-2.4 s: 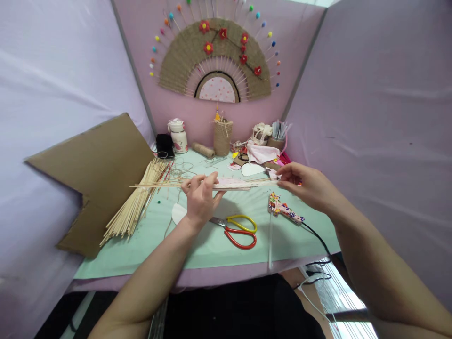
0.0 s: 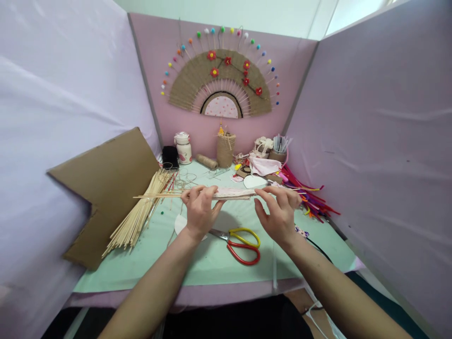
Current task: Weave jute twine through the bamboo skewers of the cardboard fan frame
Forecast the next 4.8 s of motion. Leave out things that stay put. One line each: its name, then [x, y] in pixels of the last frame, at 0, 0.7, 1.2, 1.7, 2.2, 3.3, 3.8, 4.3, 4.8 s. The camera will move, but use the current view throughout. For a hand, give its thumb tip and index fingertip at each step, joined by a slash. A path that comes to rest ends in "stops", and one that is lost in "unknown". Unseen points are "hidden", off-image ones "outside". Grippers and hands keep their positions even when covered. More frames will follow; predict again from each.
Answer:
cardboard fan frame with bare bamboo skewers: [225, 193] [224, 193] [225, 194] [225, 194] [226, 194] [218, 201] [219, 202] stops
left hand: [222, 197]/[219, 188] [221, 196]/[219, 190] [223, 197]/[220, 190] [222, 198]/[220, 191] [223, 198]/[219, 192] [202, 216]/[202, 194] [203, 215]/[203, 192] [216, 217]/[212, 191] [232, 216]/[226, 188]
right hand: [256, 199]/[254, 190] [250, 199]/[247, 195] [245, 202]/[243, 199] [230, 213]/[223, 202] [252, 201]/[257, 186] [236, 212]/[235, 203] [240, 210]/[236, 198] [238, 212]/[234, 201] [243, 212]/[236, 200]

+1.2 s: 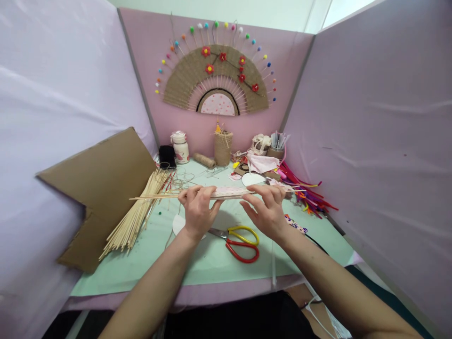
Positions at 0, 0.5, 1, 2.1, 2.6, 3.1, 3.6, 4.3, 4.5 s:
cardboard fan frame with bare bamboo skewers: [222, 193] [222, 193] [223, 193] [215, 200] [217, 200] [218, 200] [220, 200] [215, 200] [214, 200]
left hand: [220, 196]/[216, 189] [219, 197]/[217, 190] [220, 197]/[216, 191] [200, 216]/[199, 193] [201, 215]/[200, 192] [214, 216]/[209, 191] [230, 214]/[223, 186] [234, 210]/[241, 194] [233, 210]/[240, 194]
right hand: [243, 201]/[240, 197] [227, 212]/[220, 201] [250, 200]/[254, 184] [235, 210]/[233, 201] [238, 208]/[234, 197] [236, 211]/[232, 200] [241, 210]/[234, 198] [242, 209]/[241, 209] [243, 211]/[241, 212]

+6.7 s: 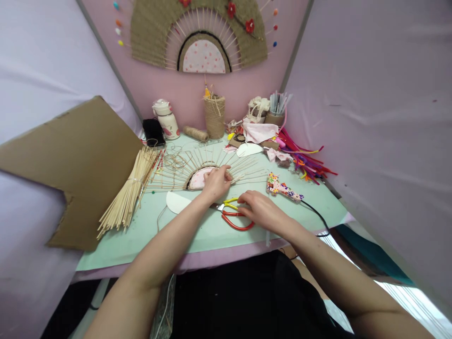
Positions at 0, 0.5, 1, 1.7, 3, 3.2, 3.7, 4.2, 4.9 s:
cardboard fan frame with bare bamboo skewers: [206, 175] [207, 174] [207, 174] [209, 172] [209, 175] [209, 174] [212, 169] [208, 163] [196, 145]
scissors with red and yellow handles: [229, 210] [229, 209] [258, 220] [270, 201] [245, 180] [236, 172] [237, 163] [247, 160] [245, 200]
left hand: [227, 181]/[232, 169] [227, 181]/[231, 167] [227, 182]/[234, 170] [231, 176]/[231, 175] [183, 190]/[178, 187] [180, 196]/[179, 190] [196, 175]/[193, 172] [192, 172]/[190, 167] [189, 166]/[188, 159]
right hand: [241, 206]/[239, 205] [239, 214]/[237, 210] [264, 225]/[269, 224] [269, 204]/[278, 206] [241, 179]/[242, 183] [232, 173]/[235, 172] [234, 164]/[237, 166] [243, 160]/[243, 158] [240, 194]/[241, 203]

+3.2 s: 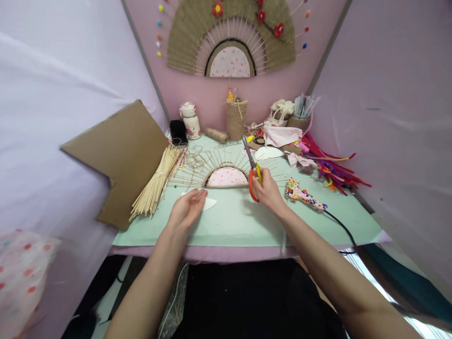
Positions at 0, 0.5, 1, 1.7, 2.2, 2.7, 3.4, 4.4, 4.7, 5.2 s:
cardboard fan frame with bare bamboo skewers: [227, 173] [230, 169] [227, 163] [218, 145] [217, 146] [215, 146] [216, 146] [215, 146] stops
scissors with red and yellow handles: [254, 173] [255, 165] [266, 162] [263, 201] [253, 193] [251, 192] [251, 194] [254, 192] [254, 191] [262, 187]
left hand: [200, 191]/[199, 186] [214, 174]/[212, 171] [212, 170]/[210, 166] [210, 165]/[210, 158] [209, 168]/[208, 160] [209, 169]/[208, 162] [207, 169]/[207, 161] [205, 170]/[205, 162] stops
right hand: [250, 174]/[253, 174] [252, 165]/[255, 168] [263, 162]/[263, 160] [257, 195]/[257, 204] [245, 188]/[247, 197] [244, 188]/[245, 196] [244, 190]/[247, 198] [247, 188]/[255, 200] [246, 188]/[255, 200] [253, 183]/[256, 194]

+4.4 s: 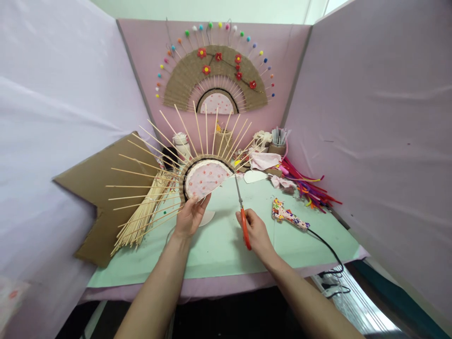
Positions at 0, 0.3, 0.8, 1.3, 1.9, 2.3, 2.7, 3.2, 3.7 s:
cardboard fan frame with bare bamboo skewers: [206, 172] [205, 172] [203, 173] [206, 174] [210, 176] [216, 180] [219, 183] stops
floral patterned hot glue gun: [287, 215] [287, 215] [287, 215] [287, 215] [292, 206] [296, 207] [280, 213] stops
left hand: [197, 195]/[198, 187] [197, 194]/[197, 185] [194, 193]/[195, 186] [193, 194]/[194, 184] [195, 196]/[197, 186] [200, 202]/[201, 189] [202, 204]/[206, 190] stops
right hand: [237, 211]/[245, 223] [236, 211]/[245, 223] [242, 205]/[246, 217] [249, 214]/[250, 210] [292, 214]/[286, 210] [287, 217]/[283, 223] [272, 221]/[268, 224] stops

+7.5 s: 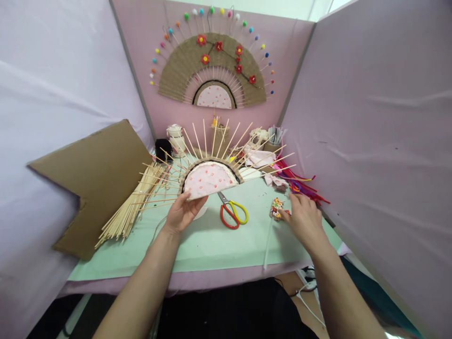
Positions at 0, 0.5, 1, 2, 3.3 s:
cardboard fan frame with bare bamboo skewers: [209, 174] [212, 178] [213, 179] [217, 183] [218, 184]
floral patterned hot glue gun: [278, 209] [286, 216] stops
left hand: [191, 192]/[195, 184] [194, 192]/[198, 185] [196, 194]/[200, 188] [201, 196]/[205, 191] [203, 197]/[207, 193]
right hand: [281, 207]/[286, 195] [244, 201]/[237, 189] [243, 198]/[240, 188] [246, 200]/[251, 182] [264, 198]/[263, 188]

